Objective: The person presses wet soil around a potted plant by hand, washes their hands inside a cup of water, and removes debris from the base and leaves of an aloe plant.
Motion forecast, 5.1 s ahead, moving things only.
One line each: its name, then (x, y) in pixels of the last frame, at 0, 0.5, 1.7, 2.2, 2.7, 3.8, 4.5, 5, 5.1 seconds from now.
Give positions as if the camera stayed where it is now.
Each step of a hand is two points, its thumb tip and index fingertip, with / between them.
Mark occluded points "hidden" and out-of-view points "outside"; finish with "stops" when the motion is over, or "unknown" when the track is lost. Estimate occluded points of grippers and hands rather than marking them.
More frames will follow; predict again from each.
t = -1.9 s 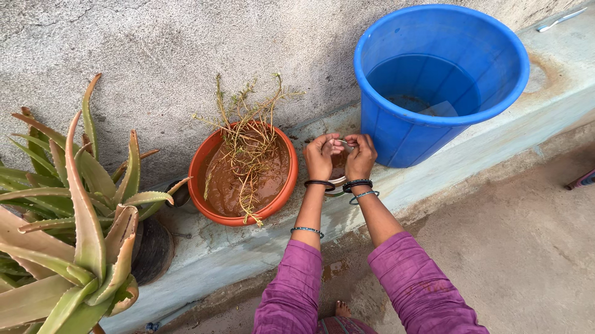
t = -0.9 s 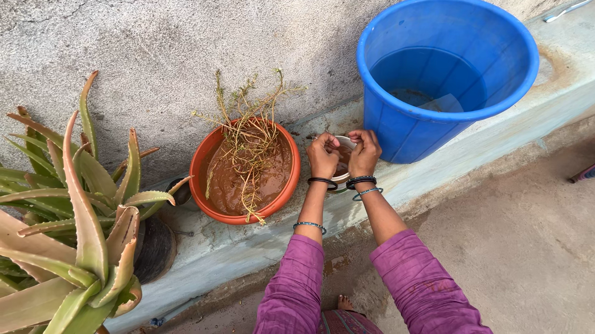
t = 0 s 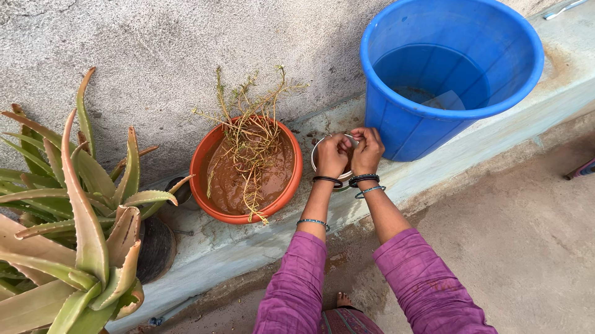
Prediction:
left hand: (341, 150)/(348, 146) (337, 148)/(342, 142) (346, 135)/(338, 140) (345, 150)/(344, 147) (324, 135)/(332, 130) (325, 135)/(330, 130) (327, 146)/(326, 132) (288, 207)/(265, 175) (284, 227)/(267, 196)
right hand: (365, 139)/(356, 132) (366, 138)/(357, 131) (366, 137)/(357, 130) (367, 137)/(358, 130) (345, 143)/(341, 137) (329, 154)/(332, 153) (326, 144)/(324, 139) (291, 155)/(279, 152) (278, 143)/(264, 142)

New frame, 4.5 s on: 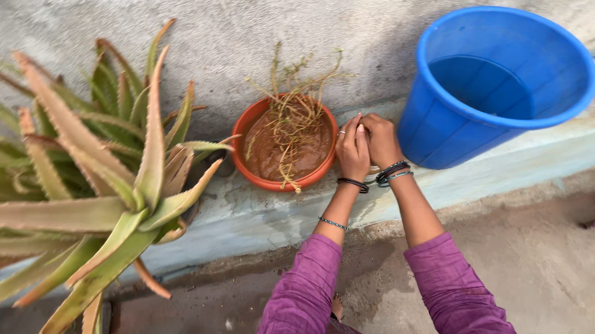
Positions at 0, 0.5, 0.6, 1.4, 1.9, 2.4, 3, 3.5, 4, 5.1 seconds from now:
left hand: (364, 127)/(362, 114) (337, 170)/(317, 139) (331, 189)/(317, 159) (242, 230)/(214, 217) (215, 239)/(181, 233) (209, 249)/(172, 243) (205, 255)/(165, 247) (198, 255)/(153, 246) stops
right hand: (361, 126)/(359, 122) (338, 124)/(328, 122) (333, 108)/(319, 107) (274, 221)/(268, 218) (214, 215)/(212, 214) (193, 227)/(192, 224) (193, 234)/(190, 232) (195, 227)/(192, 226) (197, 222)/(195, 222) (200, 225)/(201, 221)

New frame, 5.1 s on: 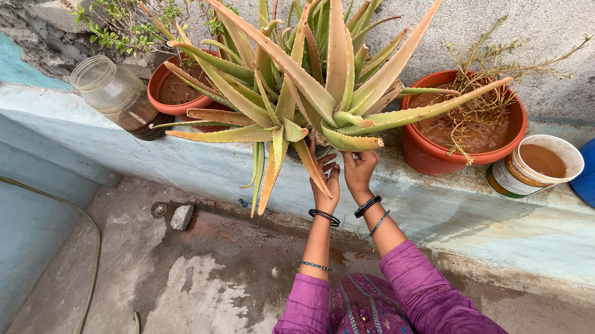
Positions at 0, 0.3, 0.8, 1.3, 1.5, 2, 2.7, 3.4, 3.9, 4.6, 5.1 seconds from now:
drooping orange-brown aloe leaf: (312, 167) (312, 167) (312, 167) (312, 167) (312, 167) (312, 167) (312, 167) (321, 165) (320, 164) (302, 160) (298, 153)
left hand: (335, 168)/(313, 139) (336, 165)/(311, 139) (336, 171)/(312, 140) (338, 171)/(314, 140) (338, 171)/(314, 141) (336, 167)/(316, 144) (333, 164)/(316, 143) (311, 160)/(318, 161) (316, 161)/(321, 164) (296, 164)/(304, 152) (289, 161)/(295, 144)
right hand: (344, 147)/(347, 144) (342, 147)/(346, 141) (340, 147)/(344, 140) (341, 144)/(343, 140) (342, 144)/(340, 140) (332, 148)/(331, 145) (343, 161)/(339, 157) (326, 161)/(324, 158) (326, 167)/(324, 161) (328, 163)/(324, 150) (329, 167)/(328, 146)

